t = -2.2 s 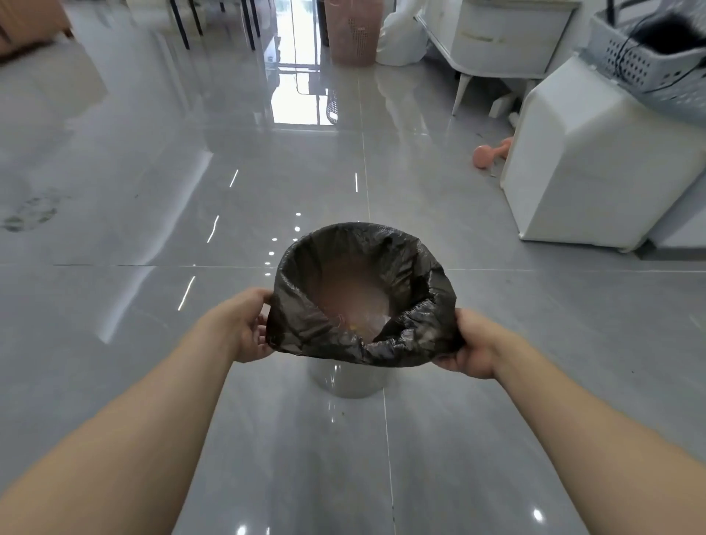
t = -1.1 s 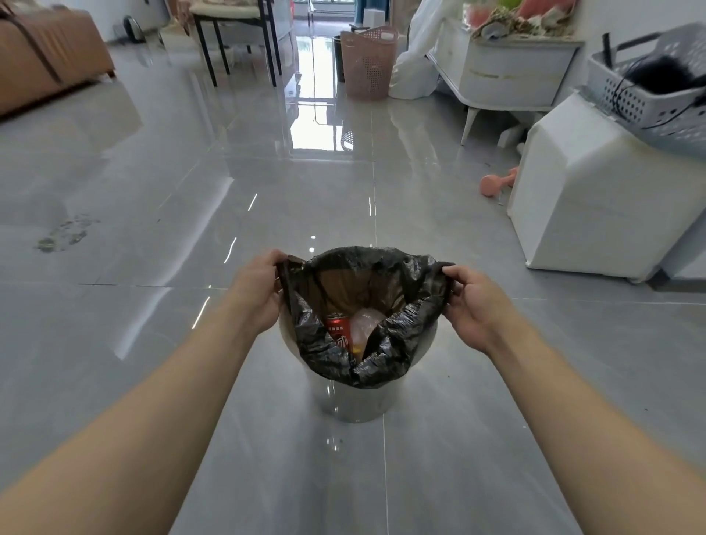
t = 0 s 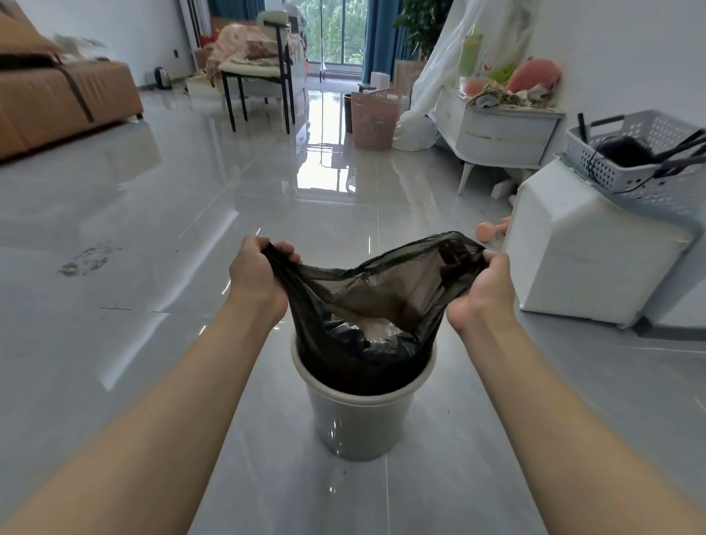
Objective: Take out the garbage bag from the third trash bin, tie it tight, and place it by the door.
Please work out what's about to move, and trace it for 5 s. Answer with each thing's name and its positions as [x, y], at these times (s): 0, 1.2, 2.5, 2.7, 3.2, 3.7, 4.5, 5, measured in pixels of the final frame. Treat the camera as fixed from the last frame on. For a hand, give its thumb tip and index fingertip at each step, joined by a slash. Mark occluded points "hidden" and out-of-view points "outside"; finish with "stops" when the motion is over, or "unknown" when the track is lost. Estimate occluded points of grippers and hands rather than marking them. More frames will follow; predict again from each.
black garbage bag: [367, 322] [144, 276] [163, 428] [163, 449] [128, 478] [140, 428] [162, 463] [184, 445]
left hand: [272, 242]/[279, 244] outside [145, 390]/[144, 395] [156, 446]/[156, 445] outside/[74, 521] [90, 397]/[90, 412] outside [174, 481]/[167, 474]
right hand: [477, 249]/[467, 245] [224, 91]/[194, 86] [208, 370]/[201, 341] [211, 371]/[219, 371] [130, 474]/[198, 473] [170, 365]/[177, 381] [204, 460]/[230, 478] [238, 373]/[219, 369]

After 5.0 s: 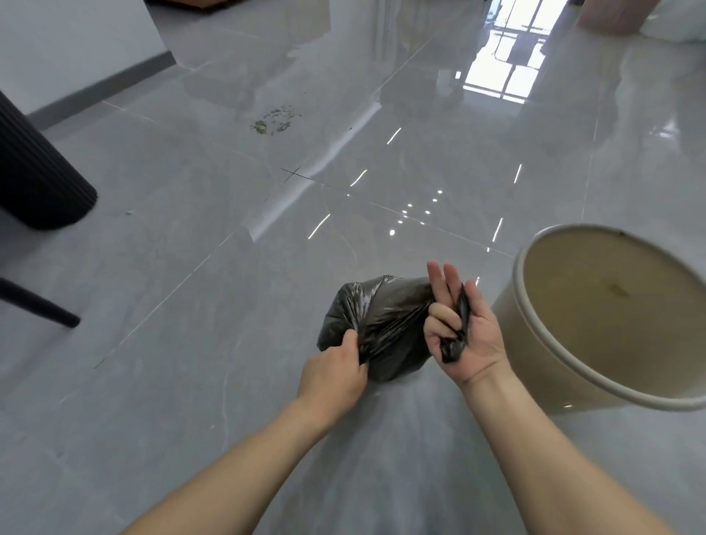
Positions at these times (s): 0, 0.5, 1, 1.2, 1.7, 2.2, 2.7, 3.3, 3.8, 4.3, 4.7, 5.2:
black garbage bag: [381, 328] [366, 332] [362, 359] [379, 374] [370, 386] [358, 390] [367, 387] [374, 395] [377, 395] [383, 391] [388, 380] [394, 373]
left hand: [362, 353]/[354, 344] [329, 354]/[319, 357] [359, 264]/[353, 272] [364, 271]/[367, 277] [374, 277]/[379, 288] [363, 294]/[357, 311] [362, 293]/[355, 311] [374, 300]/[371, 317] [388, 322]/[375, 296] [382, 341]/[381, 332] [375, 327]/[378, 321] [387, 332]/[382, 334]
right hand: [455, 278]/[437, 267] [379, 314]/[375, 312] [359, 331]/[355, 335] [378, 338]/[367, 338] [376, 306]/[371, 340] [376, 345]/[401, 355] [406, 356]/[406, 357] [407, 355]/[404, 348] [412, 349]/[419, 349] [417, 348]/[417, 356] [417, 352]/[427, 362] [425, 337]/[417, 348]

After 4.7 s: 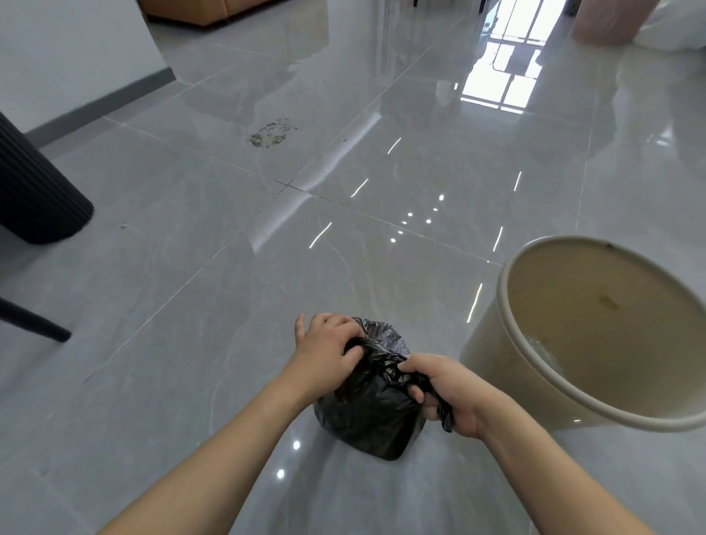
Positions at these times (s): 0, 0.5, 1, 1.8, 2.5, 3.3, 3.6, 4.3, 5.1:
black garbage bag: [372, 397] [376, 390] [372, 392] [355, 386] [387, 374] [377, 418] [379, 420] [383, 420] [394, 417]
left hand: [360, 342]/[364, 335] [367, 349]/[364, 350] [337, 352]/[341, 364] [301, 335]/[294, 336] [369, 395]/[353, 397] [354, 333]/[354, 340] [352, 337]/[357, 352] [364, 346]/[360, 361] [354, 371]/[364, 366]
right hand: [401, 368]/[410, 378] [409, 353]/[401, 364] [409, 325]/[410, 352] [397, 382]/[425, 407] [424, 336]/[408, 333] [375, 390]/[389, 398] [380, 386]/[391, 389] [392, 377]/[390, 374] [394, 369]/[397, 360]

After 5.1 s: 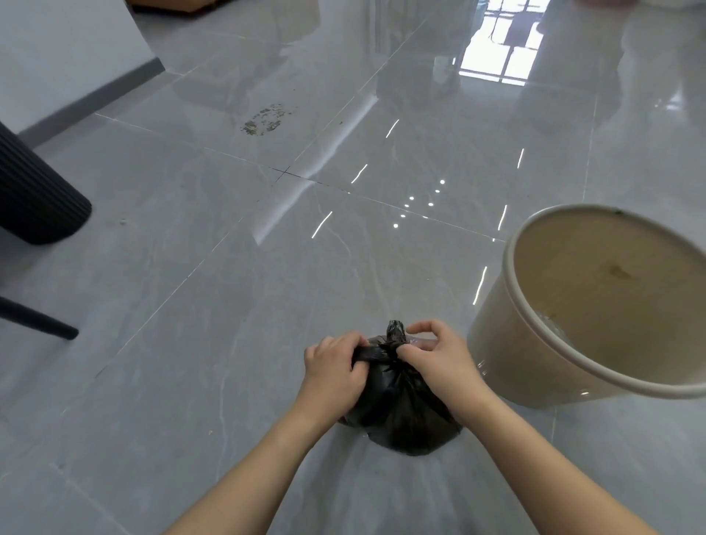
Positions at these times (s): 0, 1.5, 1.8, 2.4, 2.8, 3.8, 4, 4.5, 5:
black garbage bag: [403, 397] [401, 396] [397, 398] [406, 404] [397, 398] [399, 371] [398, 320] hidden hidden
left hand: [361, 353]/[370, 348] [356, 338]/[367, 334] [356, 349]/[359, 326] [389, 363]/[385, 376] [351, 350]/[350, 349] [362, 328]/[356, 344] [360, 279]/[346, 286] unknown
right hand: [400, 349]/[403, 340] [410, 357]/[412, 369] [424, 350]/[406, 354] [433, 356]/[418, 341] [440, 356]/[426, 338] [416, 305]/[416, 323] [420, 254]/[421, 276] unknown

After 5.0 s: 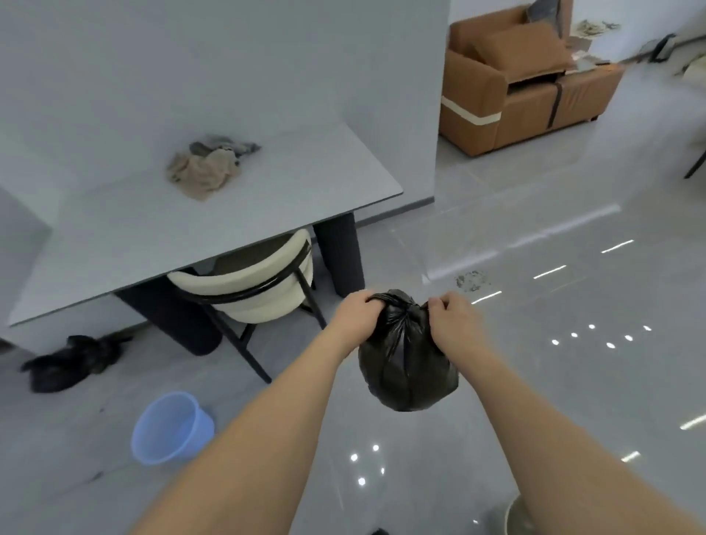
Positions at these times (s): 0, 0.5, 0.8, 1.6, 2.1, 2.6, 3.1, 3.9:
black garbage bag: [406, 355] [117, 451] outside outside outside outside [14, 353] [117, 343]
left hand: [378, 301]/[379, 314] [47, 419]/[52, 433] outside outside outside outside [11, 335]/[15, 335] [108, 330]/[112, 331]
right hand: [435, 296]/[434, 315] [108, 360]/[121, 374] outside outside outside outside [33, 332]/[29, 339] [127, 330]/[123, 334]

